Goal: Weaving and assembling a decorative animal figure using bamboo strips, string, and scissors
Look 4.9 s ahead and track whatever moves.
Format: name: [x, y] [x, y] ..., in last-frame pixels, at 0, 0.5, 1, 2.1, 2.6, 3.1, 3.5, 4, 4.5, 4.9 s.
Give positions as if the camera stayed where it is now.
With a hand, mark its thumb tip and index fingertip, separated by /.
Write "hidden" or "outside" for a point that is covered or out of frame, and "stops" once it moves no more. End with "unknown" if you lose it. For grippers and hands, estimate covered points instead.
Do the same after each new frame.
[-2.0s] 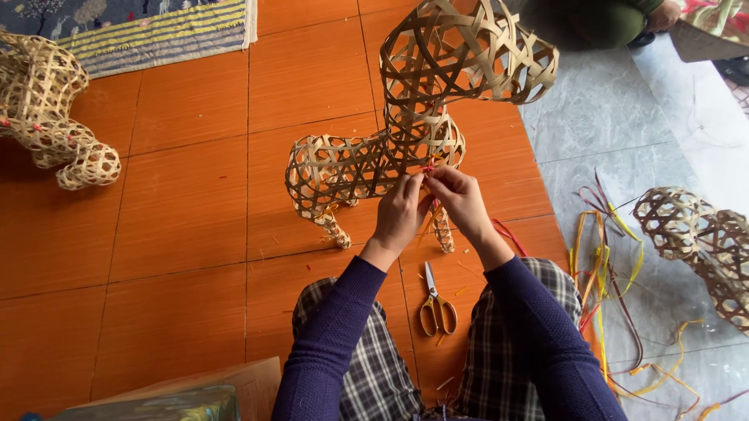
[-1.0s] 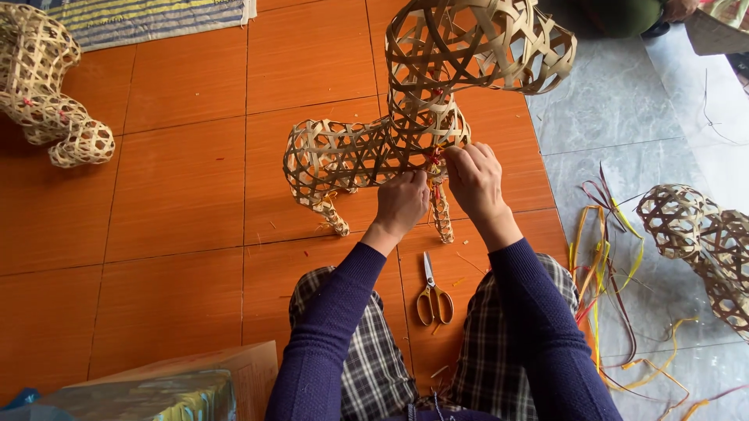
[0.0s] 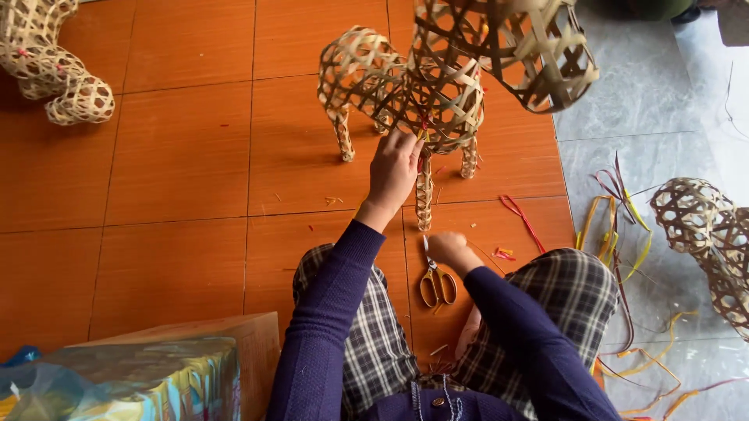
woven bamboo horse figure with legs: [442, 87] [445, 68] [446, 72] [450, 100] [450, 100] [425, 113] [436, 108] [434, 107] [427, 109] [418, 111]
yellow-handled scissors: [434, 274] [435, 265] [418, 246] [428, 231] [426, 306] stops
left hand: [421, 140]/[417, 146] [421, 135]/[420, 152] [411, 135]/[412, 152] [374, 205]/[363, 196] [412, 199]/[391, 177] [381, 182]/[375, 180] [392, 181]/[383, 170] [387, 198]/[375, 180] [385, 202]/[378, 187] [385, 202]/[377, 190]
right hand: [429, 248]/[437, 246] [437, 287]/[441, 272] [407, 269]/[416, 233] [410, 238]/[409, 235] [435, 228]/[453, 224] [443, 198]/[444, 182] [453, 197]/[451, 182] [459, 188]/[464, 186] [456, 207]/[468, 199] [457, 208]/[468, 200]

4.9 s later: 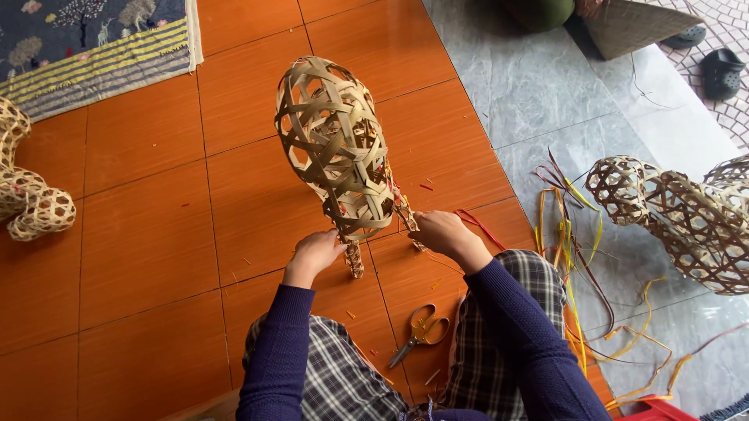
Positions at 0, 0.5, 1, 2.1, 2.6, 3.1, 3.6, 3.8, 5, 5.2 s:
left hand: [343, 246]/[335, 236] [346, 246]/[338, 240] [340, 247]/[334, 241] [336, 240]/[329, 227] [338, 240]/[331, 231] [338, 251]/[330, 245] [344, 261]/[343, 259] [342, 256]/[342, 245] [331, 252]/[329, 237] [331, 254]/[330, 238]
right hand: [409, 237]/[420, 227] [407, 238]/[414, 226] [402, 240]/[410, 230] [386, 224]/[394, 218] [384, 223]/[398, 223] [397, 224]/[408, 205] [401, 222]/[394, 190] [403, 219]/[389, 208] [428, 256]/[379, 227] [580, 160]/[553, 111]

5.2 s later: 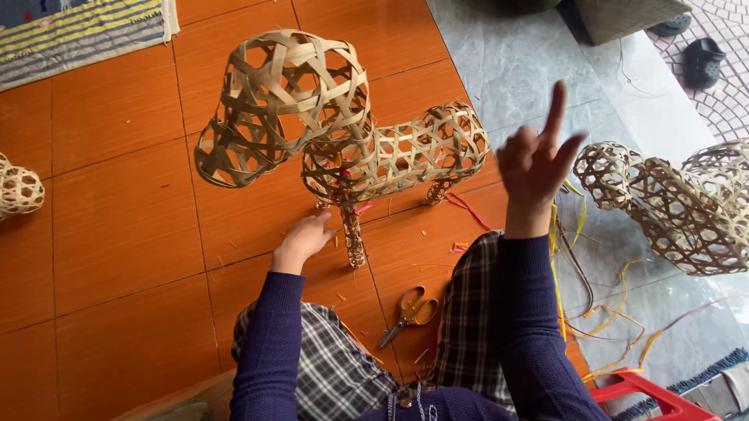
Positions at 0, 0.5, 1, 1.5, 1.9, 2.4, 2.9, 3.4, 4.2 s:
right hand: [590, 138]/[564, 88] [513, 137]/[502, 119] [473, 173]/[478, 178] [517, 129]/[499, 144] [470, 158]/[469, 162] [470, 167]/[468, 164] [459, 175]/[462, 161] [464, 163]/[461, 159] [498, 149]/[491, 153]

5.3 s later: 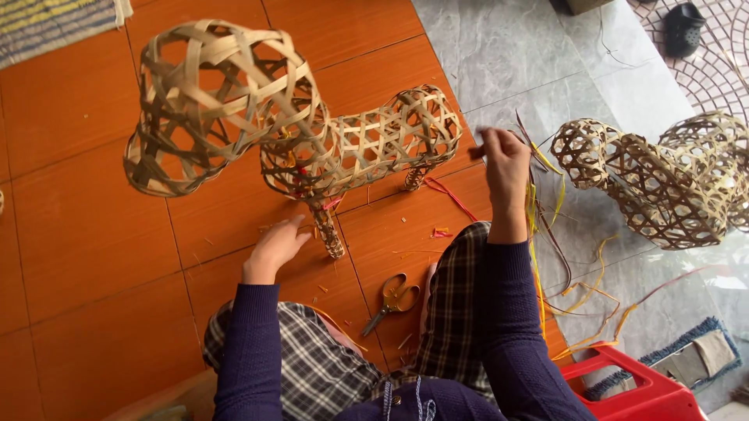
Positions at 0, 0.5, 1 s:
woven bamboo horse figure with legs: [304, 140] [317, 131] [316, 138]
left hand: [305, 234]/[300, 218] [301, 233]/[297, 215] [297, 229]/[289, 208]
right hand: [484, 129]/[477, 128] [415, 152]/[417, 140] [336, 183]/[348, 163]

